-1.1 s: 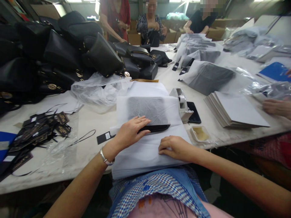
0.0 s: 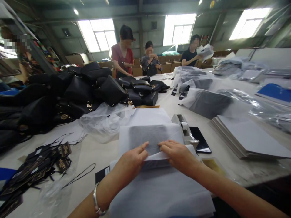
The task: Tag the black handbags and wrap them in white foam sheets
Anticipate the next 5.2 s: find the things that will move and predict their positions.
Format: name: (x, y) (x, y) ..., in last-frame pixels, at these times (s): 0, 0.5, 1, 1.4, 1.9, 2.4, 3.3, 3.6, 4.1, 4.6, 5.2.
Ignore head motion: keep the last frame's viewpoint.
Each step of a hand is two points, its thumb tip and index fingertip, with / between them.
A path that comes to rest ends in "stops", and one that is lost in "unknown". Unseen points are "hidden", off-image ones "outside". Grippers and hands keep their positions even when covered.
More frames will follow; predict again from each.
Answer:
left hand: (140, 159)/(146, 159) (141, 148)/(141, 149) (146, 149)/(152, 143) (151, 154)/(156, 146) (150, 154)/(156, 147) (150, 154)/(156, 147) (150, 154)/(156, 147) (151, 154)/(156, 146) (150, 154)/(155, 147) (149, 154)/(155, 147) (149, 153)/(154, 143)
right hand: (170, 155)/(160, 152) (166, 145)/(162, 145) (160, 142)/(161, 138) (181, 131)/(180, 126) (190, 133)/(189, 134) (200, 149)/(196, 152) (161, 139)/(165, 141) (159, 138)/(161, 136) (187, 125)/(188, 126) (200, 140)/(197, 141) (206, 149)/(201, 148)

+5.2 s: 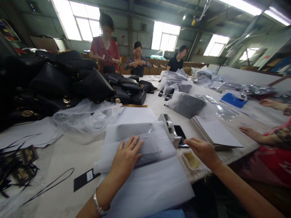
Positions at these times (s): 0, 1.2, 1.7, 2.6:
black handbag: (138, 144) (138, 144) (138, 144) (133, 120)
white foam sheet: (137, 145) (136, 145) (138, 143) (134, 119)
left hand: (137, 151)/(142, 141) (125, 143)/(124, 128) (135, 146)/(135, 133) (121, 127)/(119, 118)
right hand: (187, 144)/(183, 143) (128, 139)/(135, 130) (146, 163)/(139, 146) (146, 118)/(142, 111)

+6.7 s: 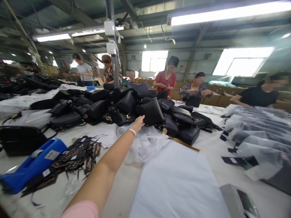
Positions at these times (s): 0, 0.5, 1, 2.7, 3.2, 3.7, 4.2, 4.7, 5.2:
black handbag with gold zipper: (152, 112) (157, 110) (180, 144) outside stops
black hang tag with string: hidden hidden hidden hidden (87, 166) (80, 176) outside outside outside
left hand: (144, 115)/(144, 115) (151, 107)/(150, 107) (173, 151)/(166, 143) (94, 177)/(93, 172) (95, 165)/(94, 161) (86, 165)/(87, 167) outside outside outside

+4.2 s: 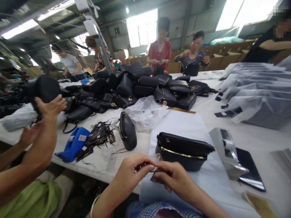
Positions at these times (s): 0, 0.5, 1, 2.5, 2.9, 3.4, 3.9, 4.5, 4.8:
black hang tag with string: (155, 173) (160, 161) (161, 159) (168, 150) (167, 148) (164, 146) (165, 147) stops
left hand: (154, 167)/(156, 167) (157, 165)/(160, 160) (160, 164)/(163, 154) (163, 149)/(161, 147) (162, 147)/(161, 144) (161, 145)/(161, 143) (149, 142)/(150, 145) (162, 148)/(161, 148) (159, 147)/(162, 144)

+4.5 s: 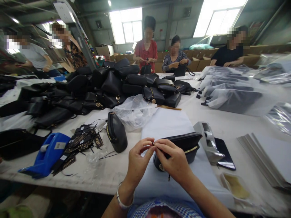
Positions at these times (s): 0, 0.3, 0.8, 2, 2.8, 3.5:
black handbag with gold zipper: (178, 149) (178, 149) (178, 149) (178, 149) (178, 149) (171, 153)
black hang tag with string: (157, 147) (157, 147) (158, 146) (166, 153) (157, 155) (105, 166)
left hand: (155, 147)/(154, 146) (152, 146)/(154, 143) (155, 147)/(156, 145) (154, 151)/(148, 135) (156, 154)/(162, 143) (91, 166)/(86, 159)
right hand: (157, 148)/(152, 146) (158, 149)/(153, 145) (159, 149)/(154, 146) (178, 156)/(179, 149) (161, 156)/(160, 130) (172, 148)/(170, 136)

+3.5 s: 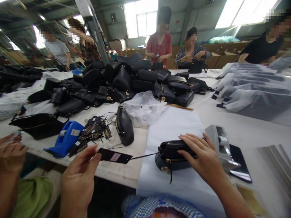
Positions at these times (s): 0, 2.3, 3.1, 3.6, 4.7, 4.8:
black handbag with gold zipper: (180, 154) (130, 128) (120, 153) (141, 151) (178, 143) (180, 143)
black hang tag with string: (114, 157) hidden hidden hidden hidden (136, 145)
left hand: (102, 155)/(97, 148) (121, 114)/(125, 117) (111, 136)/(110, 134) (114, 151)/(120, 131) (149, 149)/(157, 136) (162, 152)/(169, 138)
right hand: (181, 149)/(180, 137) (176, 158)/(170, 150) (135, 150)/(138, 141) (168, 138)/(162, 130) (195, 134)/(195, 131) (195, 135)/(196, 132)

